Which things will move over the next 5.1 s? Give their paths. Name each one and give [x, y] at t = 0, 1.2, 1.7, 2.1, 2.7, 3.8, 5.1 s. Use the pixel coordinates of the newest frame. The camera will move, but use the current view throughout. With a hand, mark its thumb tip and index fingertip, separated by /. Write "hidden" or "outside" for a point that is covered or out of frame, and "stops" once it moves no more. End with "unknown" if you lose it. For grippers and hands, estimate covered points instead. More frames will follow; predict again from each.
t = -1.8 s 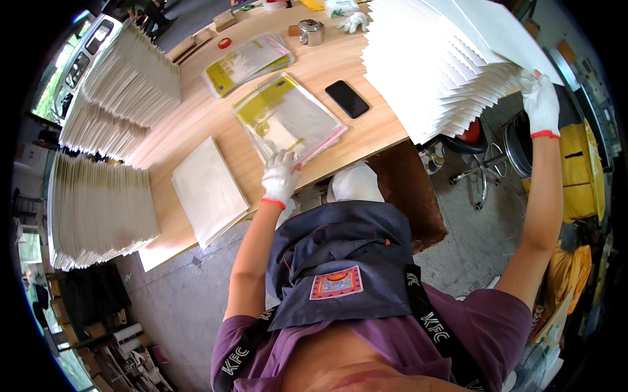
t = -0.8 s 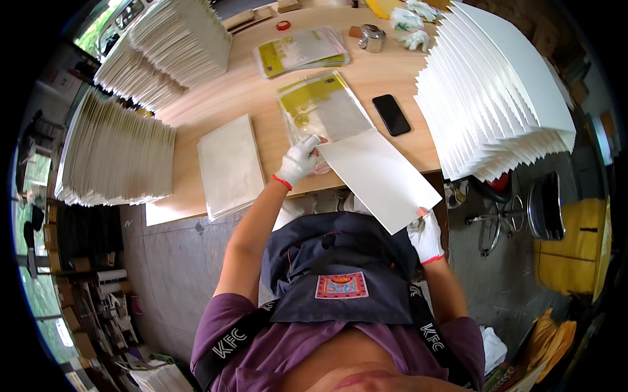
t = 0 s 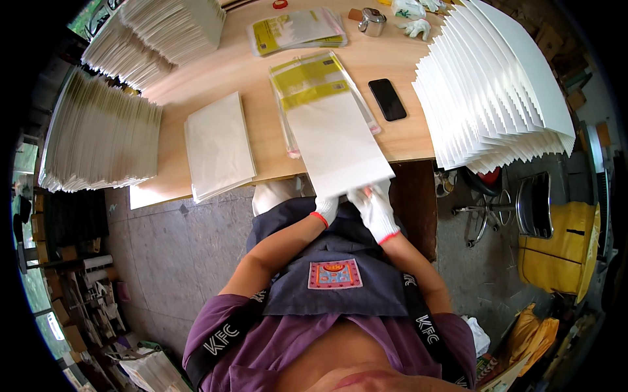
white sheet: [339, 142] [321, 131] [314, 136] [297, 136] [215, 149] stops
clear plastic bag with yellow print: [326, 116] [321, 131] [314, 136] [297, 136] [215, 149] stops
white sheet: [535, 69] [535, 69] [535, 69] [535, 69] [535, 69] [545, 96] [365, 163]
left hand: [343, 183]/[345, 175] [293, 194]/[294, 189] [289, 188]/[288, 186] [262, 178]/[261, 172] [204, 199]/[196, 185] [304, 151]/[302, 140] [298, 131]/[310, 122]
right hand: [371, 184]/[364, 179] [424, 236]/[427, 236] [358, 168]/[366, 168] [342, 175]/[338, 176] [280, 164]/[279, 165] [565, 168]/[562, 162] [406, 191]/[403, 185]

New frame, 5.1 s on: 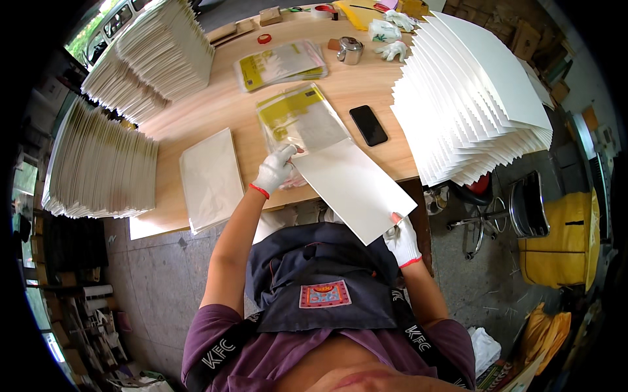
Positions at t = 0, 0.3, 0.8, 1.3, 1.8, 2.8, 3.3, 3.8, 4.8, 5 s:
white sheet: [353, 188] [356, 186] [337, 194] [306, 155] [306, 155] [296, 166] [213, 173] [214, 178] stops
clear plastic bag with yellow print: [302, 125] [303, 126] [307, 148] [305, 155] [304, 155] [296, 166] [213, 173] [214, 178] stops
white sheet: [498, 67] [498, 67] [498, 67] [498, 67] [498, 67] [498, 67] [498, 67] [498, 67] [502, 86] [510, 86]
left hand: [289, 162]/[300, 153] [296, 174]/[299, 157] [333, 190]/[333, 179] [303, 212]/[307, 210] [285, 210]/[290, 211] [274, 213]/[272, 209] [195, 221]/[191, 213] [199, 224]/[187, 216] [296, 181]/[294, 170] [310, 171]/[308, 161]
right hand: [395, 212]/[392, 206] [392, 213]/[389, 211] [372, 220]/[368, 218] [321, 208]/[316, 208] [317, 205]/[316, 202] [348, 188]/[356, 193] [254, 196]/[259, 198] [373, 159]/[371, 150] [551, 157]/[535, 163] [551, 153]/[545, 149]

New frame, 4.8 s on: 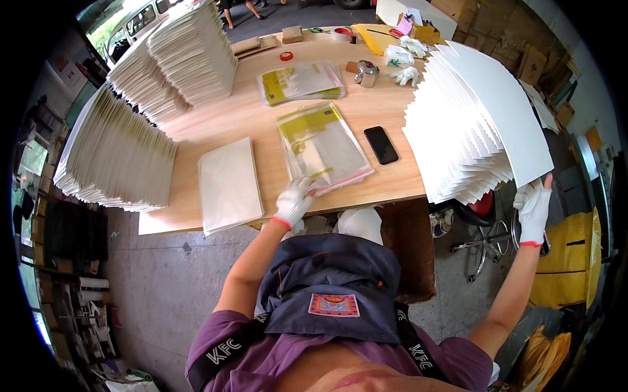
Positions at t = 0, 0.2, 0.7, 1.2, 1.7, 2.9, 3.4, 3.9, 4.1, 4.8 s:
white sheet: [505, 108] [513, 108] [375, 221] [370, 204] [369, 203] [324, 167] [324, 167] [327, 171] [324, 180] [229, 181]
clear plastic bag with yellow print: [322, 147] [325, 145] [321, 142] [320, 142] [324, 145] [324, 165] [322, 169] [327, 170] [324, 180] [228, 181]
thin adhesive backing strip: hidden hidden hidden hidden hidden [311, 221] [433, 215] hidden hidden hidden
left hand: [312, 192]/[311, 182] [325, 185]/[323, 175] [311, 183]/[313, 175] [308, 178]/[317, 171] [310, 190]/[312, 177] [309, 221]/[312, 224] [305, 224]/[306, 225] [308, 226]/[310, 221] [298, 224]/[294, 221] [205, 222]/[203, 217]
right hand: [549, 172]/[535, 178] [549, 168]/[544, 165] [438, 222]/[428, 210] [409, 233]/[406, 226] [401, 234]/[396, 231] [315, 224]/[316, 217] [428, 234]/[432, 237] [367, 220]/[367, 206] [360, 211]/[366, 212] [269, 205]/[269, 206]

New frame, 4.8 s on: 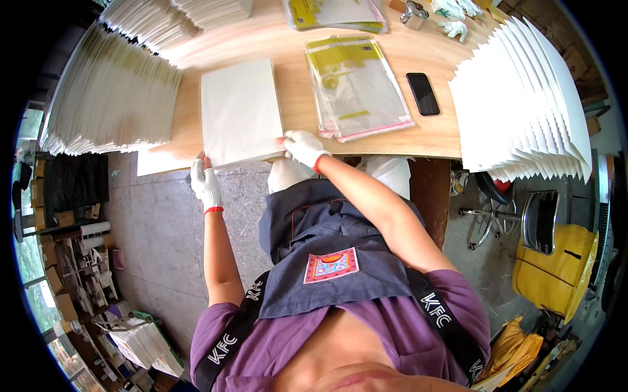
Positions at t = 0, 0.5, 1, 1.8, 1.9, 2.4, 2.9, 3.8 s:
white sheet: [567, 88] [567, 88] [569, 107] [569, 112] [579, 121] [400, 176] [397, 161] [354, 107]
clear plastic bag with yellow print: [357, 88] [357, 88] [357, 88] [360, 86] [360, 86] [359, 85] [359, 84] [355, 107]
left hand: [211, 161]/[209, 155] [214, 168]/[203, 156] [301, 133]/[302, 118] [344, 132]/[341, 118] [343, 128]/[342, 116] [334, 119]/[340, 114] [329, 122]/[342, 110] [354, 164]/[358, 161]
right hand: [287, 142]/[287, 143] [511, 120]/[506, 110] [564, 144]/[571, 132] [586, 180]/[579, 174] [586, 181]/[584, 174] [445, 199]/[437, 190] [422, 200]/[419, 197] [377, 161]/[368, 154]

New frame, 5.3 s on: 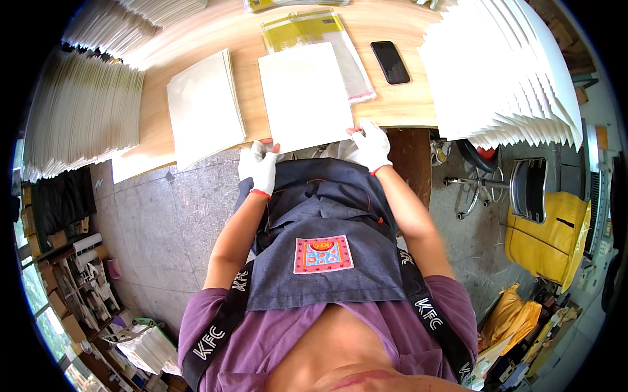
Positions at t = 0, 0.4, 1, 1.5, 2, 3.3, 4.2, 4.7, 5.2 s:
white sheet: [305, 96] [276, 92] [204, 105] stops
clear plastic bag with yellow print: [305, 96] [276, 92] [204, 105] stops
white sheet: [554, 61] [554, 61] [554, 61] [551, 60] [550, 80] [369, 125] [319, 85] [307, 86] [307, 86]
clear plastic bag with yellow print: [339, 57] [339, 57] [339, 57] [339, 57] [339, 57] [315, 51] [319, 85] [309, 83] [307, 89]
thin adhesive backing strip: hidden hidden hidden hidden hidden hidden hidden [292, 148] [417, 161]
left hand: [278, 148]/[274, 144] [239, 144]/[236, 134] [183, 156]/[170, 149] [237, 127]/[236, 116] [278, 128]/[280, 111] [291, 94]/[305, 85] [324, 145]/[327, 139] [288, 146]/[293, 147] [277, 155]/[273, 151]
right hand: [353, 131]/[360, 133] [326, 135]/[318, 131] [301, 103]/[297, 99] [560, 111]/[559, 96] [570, 178]/[573, 171] [407, 161]/[403, 157] [348, 139]/[341, 130] [300, 150]/[301, 143] [424, 188]/[428, 188]

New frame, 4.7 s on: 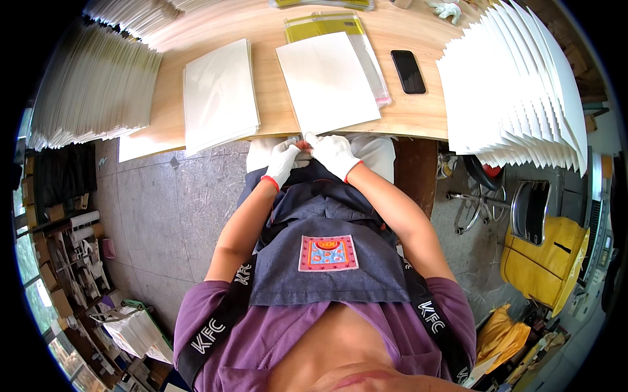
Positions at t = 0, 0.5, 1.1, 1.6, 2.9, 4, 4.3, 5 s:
white sheet: [327, 83] [327, 83] [317, 95] [258, 86] [221, 94] stops
clear plastic bag with yellow print: [327, 83] [325, 89] [316, 96] [259, 87] [221, 94] stops
white sheet: [564, 78] [564, 78] [564, 78] [564, 78] [569, 99] [378, 154] [378, 136] [370, 139]
clear plastic bag with yellow print: hidden hidden [349, 61] [349, 61] [349, 61] [342, 59] [345, 54] [343, 73]
thin adhesive backing strip: [303, 145] [423, 172] hidden hidden hidden hidden hidden hidden
left hand: [299, 143]/[304, 145] [288, 150]/[284, 146] [283, 146]/[280, 142] [218, 137]/[215, 125] [270, 122]/[273, 112] [306, 97]/[309, 92] [309, 88]/[320, 86] [344, 124]/[360, 122]
right hand: [312, 148]/[313, 141] [428, 199]/[431, 200] [362, 135]/[368, 131] [308, 127]/[306, 132] [578, 142]/[586, 138] [426, 178]/[418, 169] [412, 179]/[410, 171] [392, 182]/[387, 178]

